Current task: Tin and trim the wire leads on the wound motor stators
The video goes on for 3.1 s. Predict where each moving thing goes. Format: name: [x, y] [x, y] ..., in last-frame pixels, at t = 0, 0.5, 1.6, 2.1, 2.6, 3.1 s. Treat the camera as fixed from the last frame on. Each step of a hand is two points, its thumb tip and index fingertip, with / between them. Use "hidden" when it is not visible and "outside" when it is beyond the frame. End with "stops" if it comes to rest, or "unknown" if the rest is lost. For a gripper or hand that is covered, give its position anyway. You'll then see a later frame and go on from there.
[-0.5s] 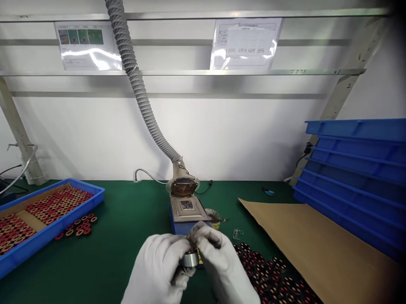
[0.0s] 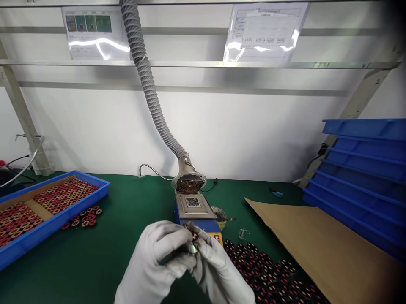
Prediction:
wound motor stator: [192, 244] [185, 244] [185, 250] [192, 250] stops
left hand: [185, 247]/[193, 236] [178, 243]/[185, 240] [174, 242]/[180, 241] [187, 252]/[189, 243] [176, 246]/[181, 250] [175, 246]/[185, 254]
right hand: [195, 242]/[185, 227] [186, 246]/[182, 230] [189, 245]/[179, 234] [197, 239]/[182, 236] [202, 249]/[190, 236] [198, 251]/[190, 232]

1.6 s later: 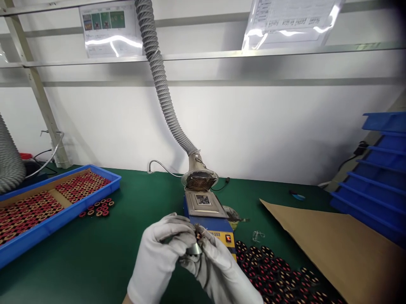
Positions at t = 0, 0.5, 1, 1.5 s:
wound motor stator: [195, 243] [203, 244] [202, 246] [203, 248]
left hand: [184, 235]/[191, 235] [197, 246]/[199, 237] [186, 239]/[191, 244] [185, 239]/[195, 248]
right hand: [199, 240]/[189, 228] [208, 234]/[192, 230] [213, 244]/[201, 230] [208, 246]/[199, 227]

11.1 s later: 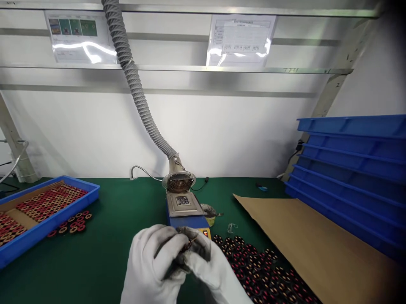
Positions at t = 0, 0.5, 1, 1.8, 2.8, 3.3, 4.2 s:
wound motor stator: [184, 255] [183, 245] [176, 254] [177, 252] [183, 252] [181, 243] [182, 251]
left hand: [178, 253]/[183, 236] [156, 237]/[164, 231] [162, 241]/[168, 241] [162, 240]/[167, 241] [167, 248]/[175, 249] [163, 243]/[169, 248] [168, 238]/[162, 234]
right hand: [187, 251]/[185, 230] [189, 246]/[178, 232] [181, 251]/[173, 235] [184, 245]/[174, 237] [191, 249]/[180, 237] [182, 251]/[186, 232] [176, 261]/[192, 255]

